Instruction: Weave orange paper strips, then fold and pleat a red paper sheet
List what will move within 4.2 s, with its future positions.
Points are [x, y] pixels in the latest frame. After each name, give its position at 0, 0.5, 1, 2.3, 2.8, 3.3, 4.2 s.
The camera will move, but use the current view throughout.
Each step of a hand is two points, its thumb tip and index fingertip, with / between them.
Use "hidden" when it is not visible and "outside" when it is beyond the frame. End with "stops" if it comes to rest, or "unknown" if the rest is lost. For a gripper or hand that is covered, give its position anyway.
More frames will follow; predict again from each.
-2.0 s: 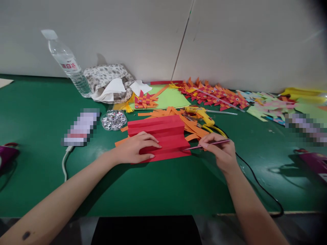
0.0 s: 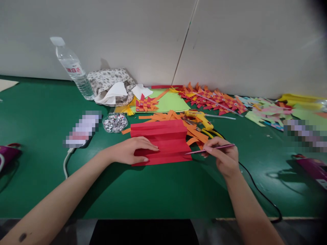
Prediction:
slim pink craft knife: [211, 149] [209, 150] [200, 145] [191, 147] [184, 149] [189, 147] [180, 148]
right hand: [205, 147]/[205, 150] [202, 148]/[205, 152] [197, 140]/[199, 144] [187, 145]/[190, 148] [179, 146]/[182, 150] [184, 145]/[187, 148] [176, 147]/[179, 150]

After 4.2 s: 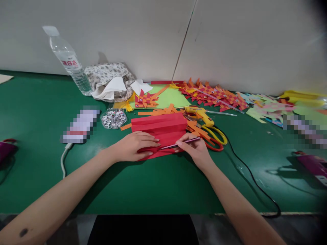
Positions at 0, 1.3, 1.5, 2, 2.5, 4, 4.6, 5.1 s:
left hand: [151, 154]/[162, 147] [151, 153]/[161, 147] [151, 153]/[161, 147] [151, 153]/[160, 146] [152, 153]/[161, 146] [144, 153]/[155, 148] unknown
right hand: [176, 142]/[179, 145] [179, 144]/[180, 147] [178, 143]/[180, 147] [177, 144]/[179, 148] [178, 144]/[179, 148] [172, 146]/[172, 149] [178, 142]/[180, 146] [174, 144]/[176, 147]

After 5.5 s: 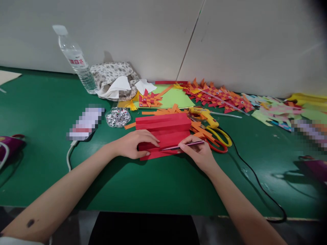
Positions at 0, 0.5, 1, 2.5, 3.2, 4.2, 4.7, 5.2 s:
slim pink craft knife: [184, 146] [182, 146] [186, 144] [186, 145] [186, 146] [176, 144] [174, 145] [180, 144]
right hand: [179, 145]/[182, 148] [178, 145]/[180, 147] [181, 143]/[185, 146] [181, 143]/[184, 146] [182, 144]/[184, 147] [171, 143]/[175, 147] [170, 144]/[173, 147] [175, 143]/[179, 146]

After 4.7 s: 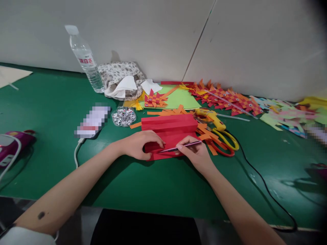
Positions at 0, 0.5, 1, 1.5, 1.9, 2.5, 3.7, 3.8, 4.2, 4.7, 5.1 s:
slim pink craft knife: [181, 147] [188, 146] [190, 146] [194, 145] [186, 148] [188, 146] [200, 145] [197, 146] [193, 147] [173, 149] [181, 147]
right hand: [177, 145]/[180, 148] [182, 145]/[186, 148] [185, 144]/[189, 148] [190, 143]/[193, 147] [184, 145]/[186, 148] [184, 144]/[187, 148] [195, 143]/[197, 146] [193, 143]/[195, 147] [190, 144]/[192, 148] [169, 146]/[173, 150] [176, 145]/[180, 149]

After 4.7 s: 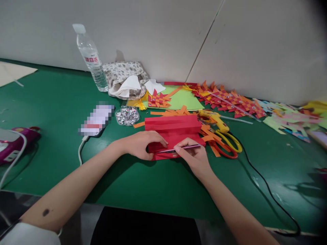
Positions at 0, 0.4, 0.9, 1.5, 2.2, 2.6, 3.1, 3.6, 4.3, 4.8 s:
slim pink craft knife: [178, 149] [186, 148] [181, 149] [190, 148] [180, 150] [177, 150] [187, 148] [182, 149] [188, 148] [195, 149]
right hand: [174, 147]/[177, 151] [181, 146]/[185, 150] [177, 147]/[179, 150] [185, 145]/[188, 149] [177, 148]/[180, 152] [175, 148]/[178, 152] [184, 147]/[187, 151] [179, 148]/[181, 151] [183, 146]/[187, 151] [191, 145]/[193, 151]

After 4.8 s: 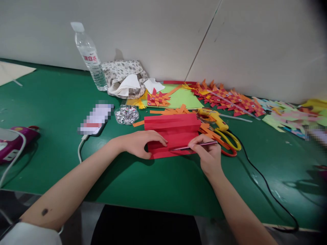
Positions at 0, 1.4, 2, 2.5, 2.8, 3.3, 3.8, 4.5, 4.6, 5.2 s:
slim pink craft knife: [194, 146] [176, 149] [175, 149] [183, 147] [186, 146] [175, 148] [186, 147] [186, 150] [186, 150] [183, 149]
left hand: [150, 155]/[167, 147] [149, 154]/[167, 146] [149, 154]/[166, 146] [148, 154]/[166, 146] [148, 154]/[166, 147] [149, 154]/[166, 146] [149, 154]/[167, 147] [147, 116]/[145, 109] [141, 113]/[136, 103] [133, 111]/[126, 104]
right hand: [191, 143]/[192, 149] [173, 147]/[176, 150] [173, 147]/[175, 151] [179, 146]/[182, 150] [181, 144]/[184, 148] [172, 147]/[175, 150] [182, 145]/[185, 149] [181, 148]/[184, 152] [181, 148]/[184, 153] [179, 147]/[182, 151]

